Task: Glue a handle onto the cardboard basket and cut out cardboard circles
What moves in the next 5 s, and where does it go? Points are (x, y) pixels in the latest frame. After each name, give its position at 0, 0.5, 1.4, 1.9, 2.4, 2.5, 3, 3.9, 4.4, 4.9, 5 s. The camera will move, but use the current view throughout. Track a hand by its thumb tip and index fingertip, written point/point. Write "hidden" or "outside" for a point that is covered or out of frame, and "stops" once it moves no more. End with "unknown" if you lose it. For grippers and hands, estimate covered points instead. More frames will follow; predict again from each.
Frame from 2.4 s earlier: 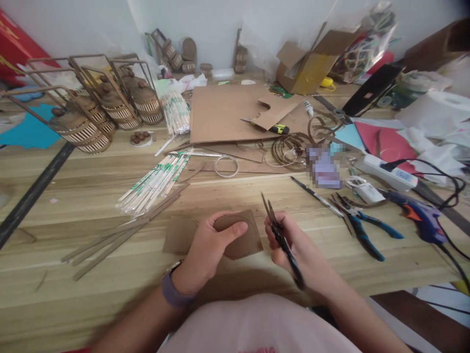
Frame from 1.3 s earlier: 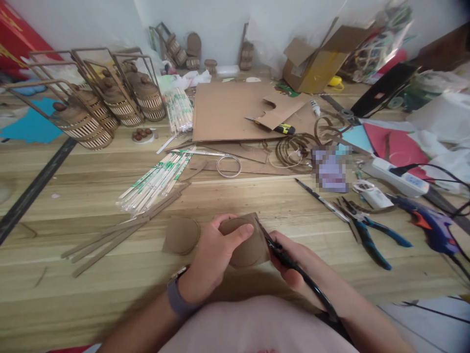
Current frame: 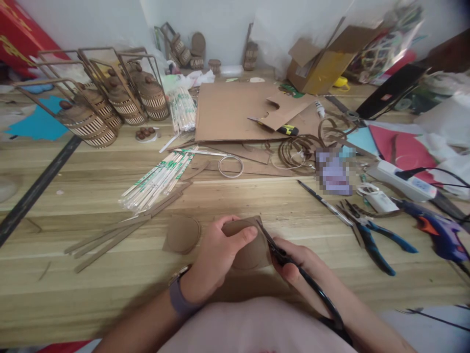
left hand: (254, 228)/(240, 218) (256, 230)/(246, 225) (258, 232)/(249, 232) (261, 236)/(250, 232) (262, 237)/(251, 236) (262, 237)/(250, 235) (264, 238)/(251, 231) (263, 233)/(258, 227) (265, 234)/(259, 228) stops
right hand: (287, 269)/(278, 273) (281, 265)/(280, 275) (278, 268)/(279, 274) (278, 266)/(280, 274) (279, 263)/(281, 275) (279, 264)/(281, 275) (279, 262)/(280, 273) (288, 260)/(279, 270) stops

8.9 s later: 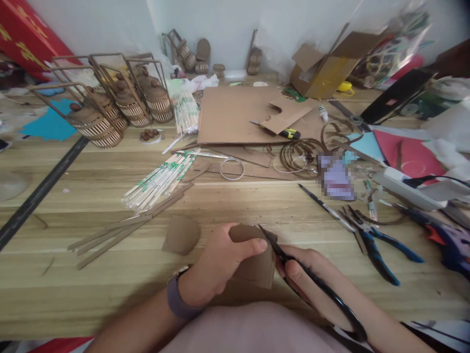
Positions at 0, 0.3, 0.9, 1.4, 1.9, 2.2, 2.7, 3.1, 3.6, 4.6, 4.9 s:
right hand: (281, 261)/(287, 281) (286, 264)/(286, 283) (287, 263)/(287, 283) (284, 264)/(286, 283) (283, 262)/(286, 282) (286, 264)/(287, 282) (287, 262)/(276, 281) (288, 266)/(287, 285) (286, 263)/(286, 282) (290, 267)/(286, 288) (291, 266)/(289, 287)

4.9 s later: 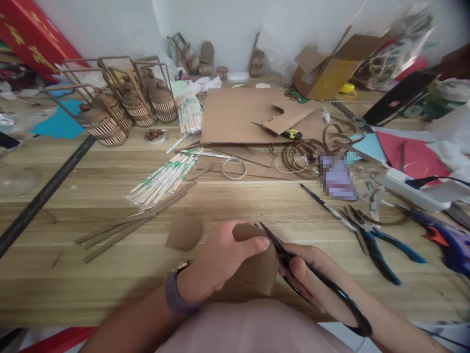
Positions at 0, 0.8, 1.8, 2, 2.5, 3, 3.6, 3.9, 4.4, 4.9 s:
right hand: (291, 259)/(289, 282) (289, 263)/(291, 285) (291, 265)/(293, 286) (289, 265)/(293, 285) (286, 258)/(293, 278) (288, 262)/(284, 277) (281, 257)/(285, 279) (279, 258)/(287, 280) (280, 259)/(283, 278) (282, 263)/(287, 281)

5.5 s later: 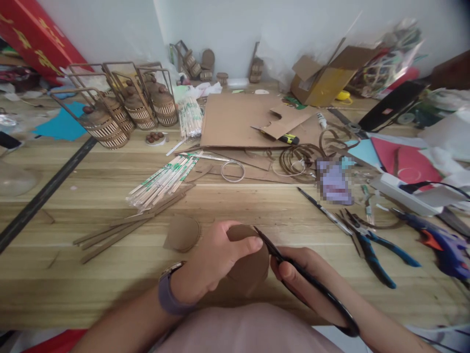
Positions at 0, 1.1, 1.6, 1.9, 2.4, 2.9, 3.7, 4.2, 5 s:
black scissors: (290, 264) (288, 262) (288, 262) (288, 263) (287, 261) (286, 262) (283, 257) (279, 253) (272, 247)
brown cardboard piece with traced circle: (246, 258) (246, 261) (248, 261) (248, 261) (245, 259) (245, 261) (244, 255) (237, 239) (237, 240)
left hand: (262, 239)/(257, 237) (263, 243)/(259, 238) (264, 247)/(262, 245) (266, 248)/(264, 245) (264, 245)/(259, 241) (264, 247)/(261, 243) (263, 241)/(260, 236) (252, 226)/(246, 223) (251, 227)/(246, 225)
right hand: (278, 265)/(289, 283) (278, 263)/(284, 281) (287, 272)/(278, 277) (294, 276)/(263, 272) (292, 274)/(268, 275) (286, 265)/(275, 281) (277, 257)/(268, 270) unknown

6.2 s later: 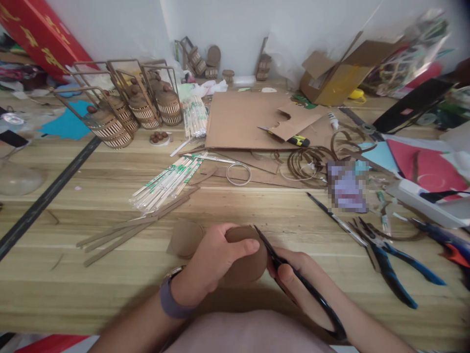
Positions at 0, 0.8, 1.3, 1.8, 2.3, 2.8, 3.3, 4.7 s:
black scissors: (286, 267) (292, 272) (292, 273) (292, 274) (292, 274) (296, 273) (295, 275) (296, 262)
brown cardboard piece with traced circle: (244, 254) (247, 257) (247, 258) (247, 260) (248, 261) (249, 261) (250, 265) (250, 255)
left hand: (260, 243)/(254, 239) (263, 246)/(256, 242) (262, 247)/(255, 242) (264, 249)/(257, 244) (263, 248)/(256, 244) (262, 244)/(257, 245) (264, 248)/(260, 250) (254, 224)/(255, 238)
right hand: (281, 267)/(277, 284) (293, 272)/(284, 291) (289, 270)/(284, 292) (284, 271)/(286, 294) (284, 271)/(289, 297) (294, 282)/(287, 295) (291, 277)/(292, 297) (292, 259)/(293, 281)

